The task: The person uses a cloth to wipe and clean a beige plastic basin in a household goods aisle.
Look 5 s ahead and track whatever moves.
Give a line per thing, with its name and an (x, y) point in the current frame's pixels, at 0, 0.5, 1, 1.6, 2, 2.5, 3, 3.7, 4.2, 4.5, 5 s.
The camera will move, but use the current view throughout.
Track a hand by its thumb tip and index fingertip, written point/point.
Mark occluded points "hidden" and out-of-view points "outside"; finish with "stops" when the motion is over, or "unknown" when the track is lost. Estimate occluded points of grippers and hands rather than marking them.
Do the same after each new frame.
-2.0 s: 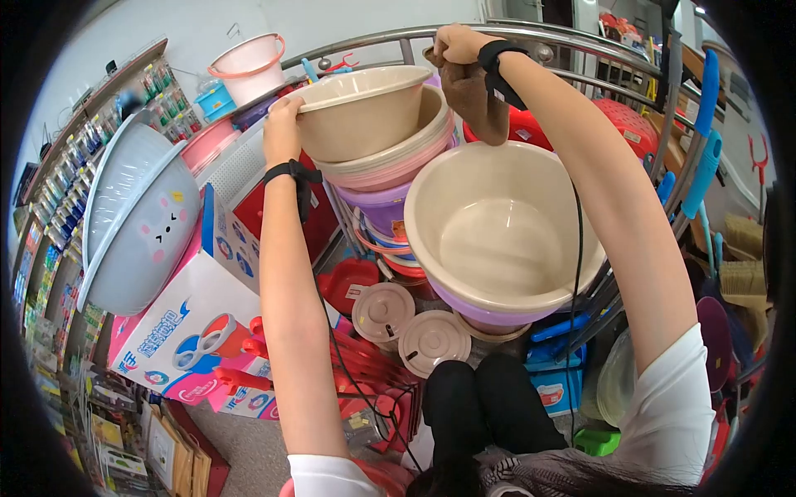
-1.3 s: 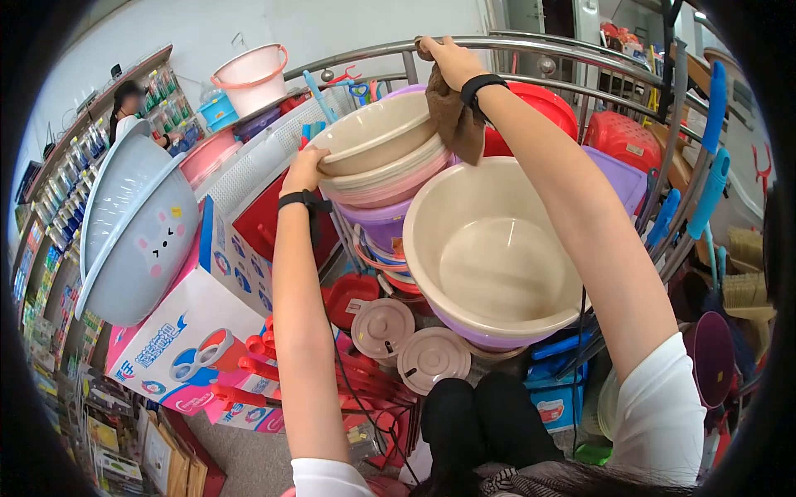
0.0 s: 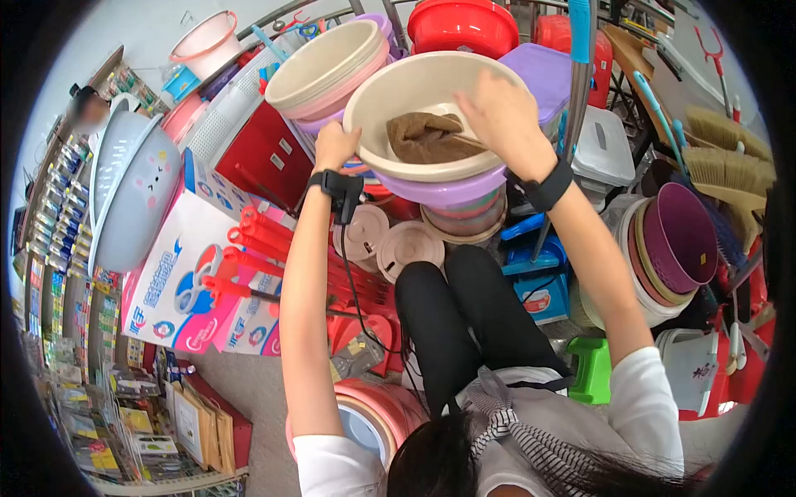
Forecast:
large beige plastic basin: (435, 114) (439, 113) (436, 115) (440, 117) (439, 119) (423, 89) (380, 213) (463, 352) (479, 346) stops
brown cloth: (429, 138) (429, 138) (429, 138) (429, 138) (429, 138) (416, 114) (366, 236) (454, 378) (450, 370) (457, 366) (451, 359)
left hand: (362, 127)/(344, 124) (361, 128)/(342, 123) (356, 128)/(339, 132) (358, 128)/(342, 134) (361, 129)/(344, 136) (323, 104)/(325, 103) (285, 344)/(241, 320) (422, 421)/(390, 404) (432, 406)/(411, 387) (429, 406)/(409, 389) (428, 410)/(408, 394)
right hand: (441, 87)/(462, 81) (505, 123)/(537, 109) (509, 115)/(533, 105) (505, 107)/(518, 100) (517, 109)/(531, 107) (512, 66)/(528, 60) (546, 172)/(554, 114) (566, 303)/(561, 277) (452, 398)/(430, 373) (444, 384)/(427, 376) (440, 329)/(430, 318)

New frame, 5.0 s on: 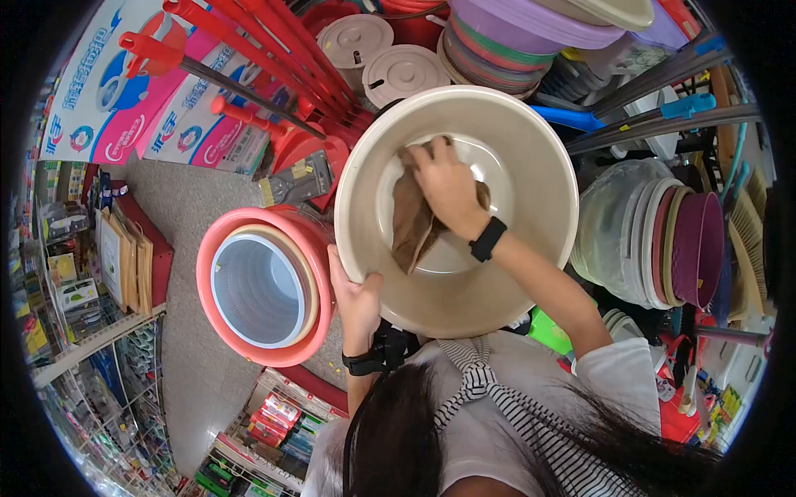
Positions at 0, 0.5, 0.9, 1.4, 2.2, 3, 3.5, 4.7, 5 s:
brown cloth: (420, 211) (421, 222) (472, 194) (469, 206) (443, 227) (443, 227) (443, 227) (440, 218) (426, 218)
left hand: (375, 273)/(355, 241) (376, 270)/(356, 236) (376, 268)/(359, 237) (375, 270)/(357, 237) (376, 262)/(359, 224) stops
right hand: (424, 166)/(416, 147) (401, 226)/(382, 195) (456, 161)/(446, 149) (448, 190)/(425, 178) (481, 148)/(480, 145) (487, 134)/(492, 139) (624, 91)/(627, 90) (431, 243)/(411, 213) (418, 218)/(387, 200)

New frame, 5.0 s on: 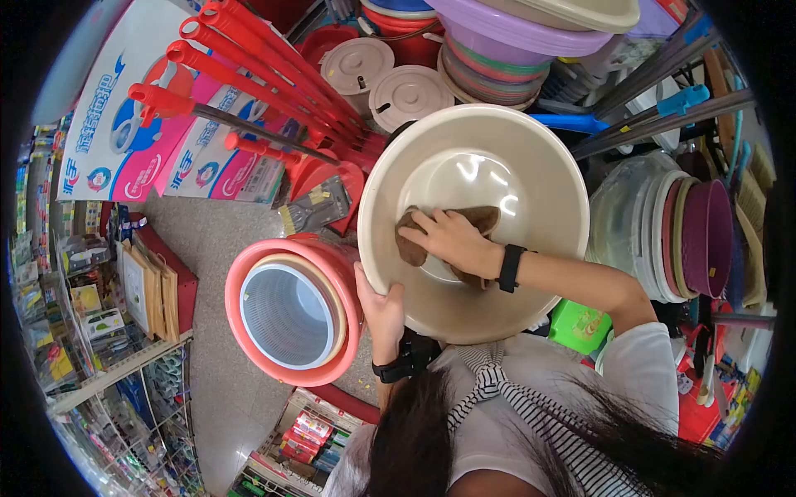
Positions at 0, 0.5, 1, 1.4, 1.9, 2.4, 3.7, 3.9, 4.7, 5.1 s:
large beige plastic basin: (473, 221) (474, 221) (479, 221) (478, 222) (479, 219) (479, 224) (493, 221) stops
brown cloth: (442, 239) (413, 171) (413, 173) (407, 186) (376, 212) (377, 218) (410, 173) (463, 158) (446, 134) (506, 160)
left hand: (397, 282)/(379, 252) (399, 281)/(383, 254) (403, 286)/(390, 259) (403, 285)/(389, 259) (406, 281)/(391, 247) (403, 283)/(387, 253) (416, 280)/(406, 257) (412, 282)/(401, 259) stops
right hand: (434, 239)/(403, 225) (430, 183)/(415, 126) (414, 180)/(409, 136) (404, 184)/(401, 144) (402, 240)/(374, 210) (392, 235)/(372, 202) (407, 210)/(400, 176) (452, 122)/(459, 102) (453, 132)/(464, 103) (498, 117)/(508, 96)

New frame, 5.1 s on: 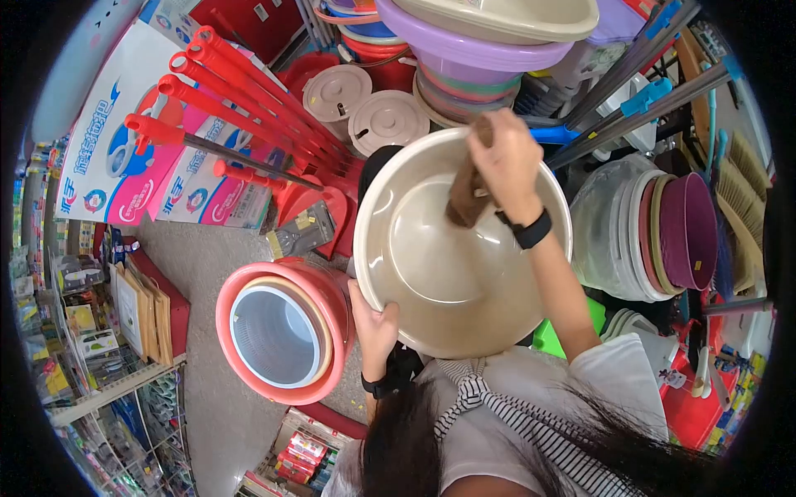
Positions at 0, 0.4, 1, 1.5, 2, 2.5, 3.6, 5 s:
brown cloth: (470, 180) (452, 200) (456, 246) (486, 192) (521, 264) (447, 304) (498, 264) (363, 228)
left hand: (389, 303)/(375, 277) (388, 304)/(372, 275) (384, 296)/(371, 274) (385, 296)/(373, 276) (396, 296)/(384, 275) (392, 294)/(380, 275) (392, 299)/(379, 279) (384, 276)/(368, 277)
right hand: (462, 139)/(470, 119) (436, 192)/(440, 176) (415, 286)/(409, 277) (431, 210)/(424, 201) (509, 227)/(510, 226) (430, 300)/(424, 292) (507, 243)/(498, 226) (382, 245)/(369, 209)

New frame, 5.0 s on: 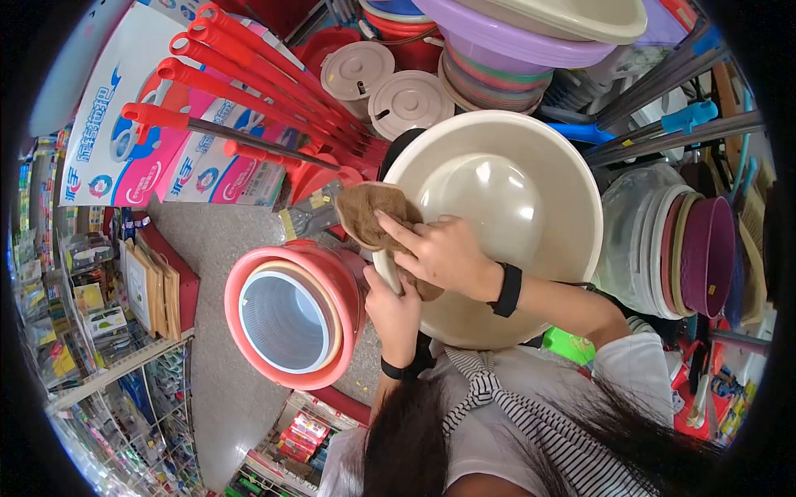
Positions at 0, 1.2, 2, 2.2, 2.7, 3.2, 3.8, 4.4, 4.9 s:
large beige plastic basin: (488, 229) (494, 235) (488, 244) (483, 244) (489, 242) (488, 243) (487, 238) stops
brown cloth: (379, 221) (467, 161) (397, 227) (417, 180) (401, 199) (401, 216) (419, 183) (533, 170) (527, 175)
left hand: (399, 270)/(382, 269) (403, 266)/(390, 262) (392, 256)/(374, 231) (392, 265)/(382, 262) (397, 269)/(388, 268) (395, 268)/(383, 266) (397, 267)/(388, 259) (406, 265)/(390, 259) (396, 216)/(391, 202)
right hand: (399, 240)/(387, 201) (465, 140)/(466, 101) (403, 239)/(369, 221) (430, 204)/(400, 169) (421, 215)/(398, 169) (414, 225)/(389, 184) (427, 192)/(416, 144) (543, 164)/(559, 126) (534, 152)/(555, 123)

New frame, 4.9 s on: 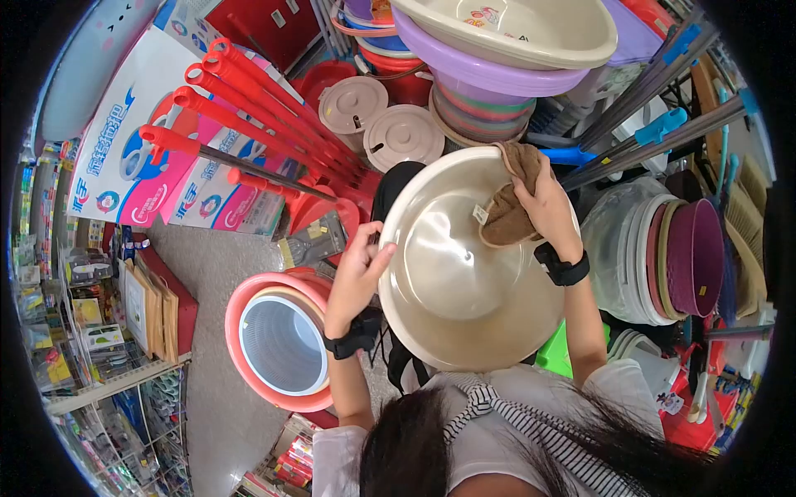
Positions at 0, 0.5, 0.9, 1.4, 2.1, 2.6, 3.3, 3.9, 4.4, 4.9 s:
large beige plastic basin: (479, 257) (486, 260) (463, 261) (475, 255) (483, 256) (484, 259) (483, 262) (484, 260) (471, 263) (467, 261)
brown cloth: (511, 199) (440, 207) (380, 243) (392, 220) (446, 186) (468, 182) (465, 189) (489, 185) (441, 200) (494, 190)
left hand: (391, 241)/(386, 228) (423, 319)/(406, 300) (378, 286)/(368, 274) (391, 280)/(376, 268) (400, 284)/(387, 273) (401, 292)/(393, 280) (400, 251)/(389, 237) (399, 282)/(388, 270) (376, 259)/(374, 253) (377, 286)/(371, 280)
right hand: (517, 177)/(536, 148) (441, 198)/(439, 152) (387, 251)/(359, 209) (406, 231)/(387, 186) (451, 193)/(455, 144) (482, 186)/(483, 139) (476, 195)/(485, 147) (500, 185)/(514, 142) (446, 190)/(438, 145) (501, 187)/(512, 142)

